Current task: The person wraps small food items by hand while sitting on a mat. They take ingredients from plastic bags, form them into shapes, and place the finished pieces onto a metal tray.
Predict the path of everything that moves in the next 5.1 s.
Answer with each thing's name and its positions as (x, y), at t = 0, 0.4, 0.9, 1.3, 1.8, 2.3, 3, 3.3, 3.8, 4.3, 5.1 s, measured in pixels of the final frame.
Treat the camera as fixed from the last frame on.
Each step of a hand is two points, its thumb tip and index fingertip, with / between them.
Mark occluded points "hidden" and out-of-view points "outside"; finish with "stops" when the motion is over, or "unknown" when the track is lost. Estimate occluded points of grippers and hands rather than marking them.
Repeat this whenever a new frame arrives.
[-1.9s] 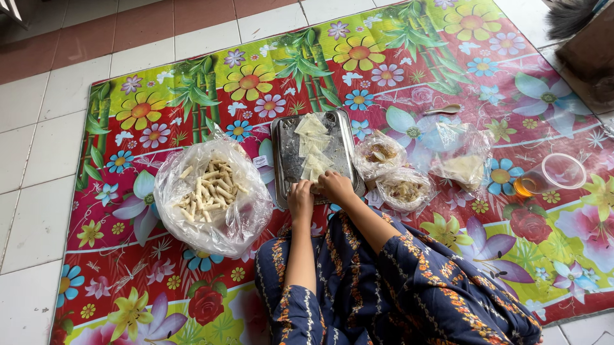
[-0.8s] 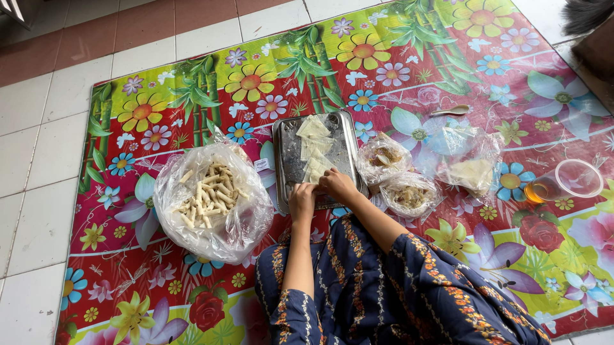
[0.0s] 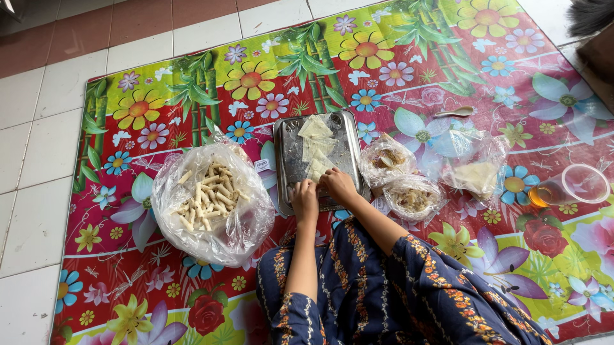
small wooden filling spoon: (385, 160) (385, 160) (385, 160) (385, 160) (385, 160) (385, 160) (384, 151) (384, 154) (394, 161) (393, 159) (348, 176)
thin pale pastry wrapper: (317, 173) (315, 171) (314, 171) (314, 170) (314, 170) (306, 176) (286, 162) hidden hidden hidden hidden
thin pale pastry wrapper: hidden hidden hidden hidden hidden (318, 172) (318, 172) (318, 172) (325, 177) (331, 177) (330, 180)
left hand: (313, 187)/(315, 184) (314, 186)/(314, 184) (311, 184)/(312, 180) (311, 181)/(312, 177) (313, 179)/(313, 174) (316, 177)/(308, 165) (275, 162)/(278, 160) (228, 189)/(222, 184) (317, 189)/(309, 189) (317, 189)/(314, 175) (318, 192)/(311, 186)
right hand: (321, 185)/(323, 184) (321, 183)/(320, 181) (318, 184)/(319, 177) (320, 182)/(319, 177) (321, 178)/(321, 175) (337, 157)/(334, 146) (385, 150)/(383, 143) (388, 155)/(391, 149) (401, 171)/(400, 172) (399, 163)/(399, 169) (362, 179)/(360, 180)

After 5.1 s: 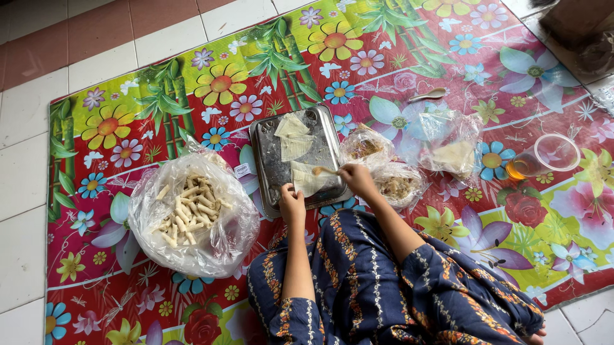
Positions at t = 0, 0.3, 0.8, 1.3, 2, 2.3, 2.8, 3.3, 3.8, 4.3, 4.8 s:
small wooden filling spoon: (326, 172) (314, 182) (329, 167) (359, 154) (372, 153) stops
thin pale pastry wrapper: (306, 179) (306, 178) (306, 179) (305, 179) (305, 177) (301, 175) (301, 174) (301, 175) (302, 171) stops
left hand: (300, 191)/(291, 186) (299, 191)/(290, 187) (302, 186)/(300, 183) (304, 191)/(304, 185) (308, 193)/(306, 187) (306, 187)/(304, 187) (304, 187)/(302, 185) (301, 187)/(300, 179) stops
right hand: (341, 172)/(339, 173) (323, 180)/(326, 179) (344, 170)/(343, 168) (353, 160)/(357, 152) (323, 185)/(322, 177) (308, 185)/(307, 178) (308, 183)/(304, 179) (309, 187)/(310, 184) (309, 181)/(309, 179) stops

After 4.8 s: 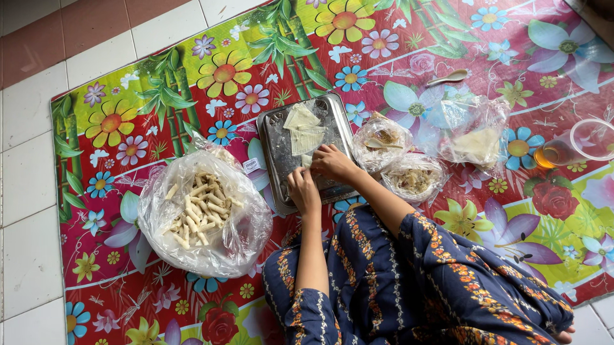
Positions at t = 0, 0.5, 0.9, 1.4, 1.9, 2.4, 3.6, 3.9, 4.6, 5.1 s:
small wooden filling spoon: (382, 144) (382, 144) (382, 144) (382, 144) (382, 144) (382, 144) (407, 137) (397, 140) (399, 142) (399, 145)
thin pale pastry wrapper: hidden hidden hidden hidden hidden hidden (325, 163) (337, 167) (338, 174) (337, 173)
left hand: (309, 176)/(308, 171) (312, 176)/(307, 168) (310, 175)/(307, 170) (306, 172)/(304, 165) (307, 170)/(302, 165) (310, 167)/(304, 169) (333, 174)/(331, 172) (341, 179)/(338, 170) (329, 187)/(319, 176) (326, 182)/(317, 173)
right hand: (317, 175)/(313, 169) (313, 170)/(314, 166) (313, 172)/(316, 167) (313, 169)/(313, 167) (315, 168)/(310, 166) (324, 179)/(324, 173) (414, 141)/(417, 143) (399, 145)/(400, 149) (405, 146)/(404, 152) (406, 150)/(406, 150)

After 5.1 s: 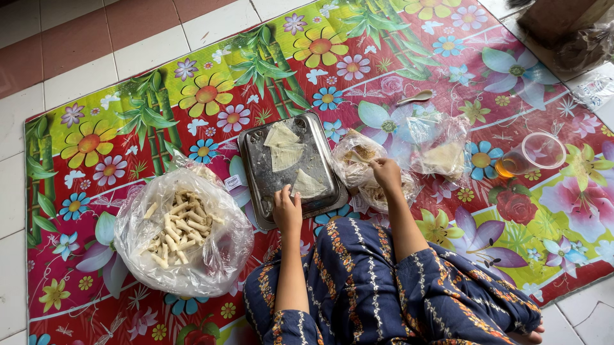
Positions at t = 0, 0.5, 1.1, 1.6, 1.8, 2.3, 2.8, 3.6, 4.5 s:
small wooden filling spoon: (365, 158) (341, 165) (318, 179) (318, 178) (318, 176) (343, 162) (353, 159) stops
left hand: (296, 194)/(288, 186) (294, 195)/(286, 187) (298, 189)/(294, 179) (307, 188)/(300, 179) (301, 185)/(298, 178) (306, 185)/(305, 179) (308, 187)/(307, 177) (308, 190)/(307, 183) (307, 185)/(305, 184)
right hand: (371, 163)/(372, 163) (355, 170)/(355, 171) (330, 181)/(331, 179) (331, 180)/(332, 179) (331, 178)/(332, 177) (359, 162)/(360, 165) (363, 164)/(363, 155) (319, 188)/(314, 179) (311, 182)/(312, 179)

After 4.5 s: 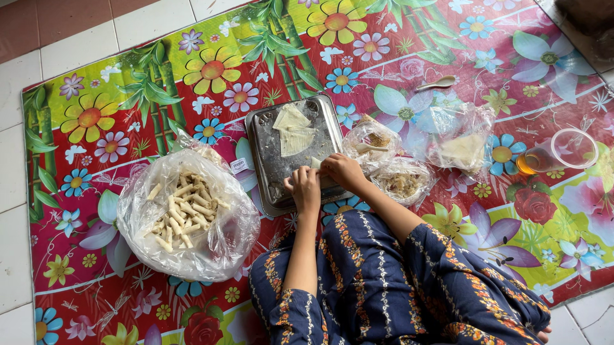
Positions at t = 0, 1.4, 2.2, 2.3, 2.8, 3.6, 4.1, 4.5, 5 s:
thin pale pastry wrapper: (317, 165) (317, 162) (316, 166) (316, 165) (315, 163) (326, 154) (323, 156) (318, 157) (310, 168)
left hand: (319, 174)/(317, 172) (315, 173)/(316, 167) (314, 171)/(313, 169) (315, 171)/(313, 167) (316, 172)/(313, 163) (321, 162)/(324, 165) (316, 164)/(324, 168) (305, 165)/(310, 170) (301, 172)/(308, 171)
right hand: (323, 171)/(324, 168) (326, 170)/(321, 166) (322, 170)/(318, 165) (322, 168)/(318, 163) (318, 166)/(317, 160) (344, 166)/(333, 158) (346, 163)/(336, 155) (342, 179)/(313, 159) (335, 181)/(309, 169)

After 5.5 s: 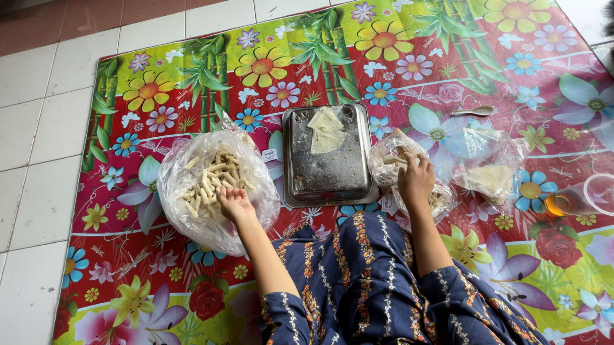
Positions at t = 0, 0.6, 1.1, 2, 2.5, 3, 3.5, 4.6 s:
small wooden filling spoon: (396, 159) (403, 160) (402, 159) (414, 162) (404, 161) (403, 161) (409, 161) (377, 160)
thin pale pastry wrapper: (326, 142) (326, 144) (333, 150) (344, 177) stops
left hand: (214, 186)/(221, 184) (309, 154)/(306, 148) (330, 156)/(328, 151) (314, 194)/(314, 189) (323, 195)/(321, 189) (326, 195)/(324, 188) (330, 195)/(325, 185) (335, 197)/(335, 181)
right hand: (401, 169)/(409, 156) (413, 159)/(415, 162) (407, 163)/(406, 162) (430, 163)/(423, 159) (409, 166)/(403, 166) (411, 166)/(407, 166) (426, 170)/(421, 165) (390, 166)/(389, 164)

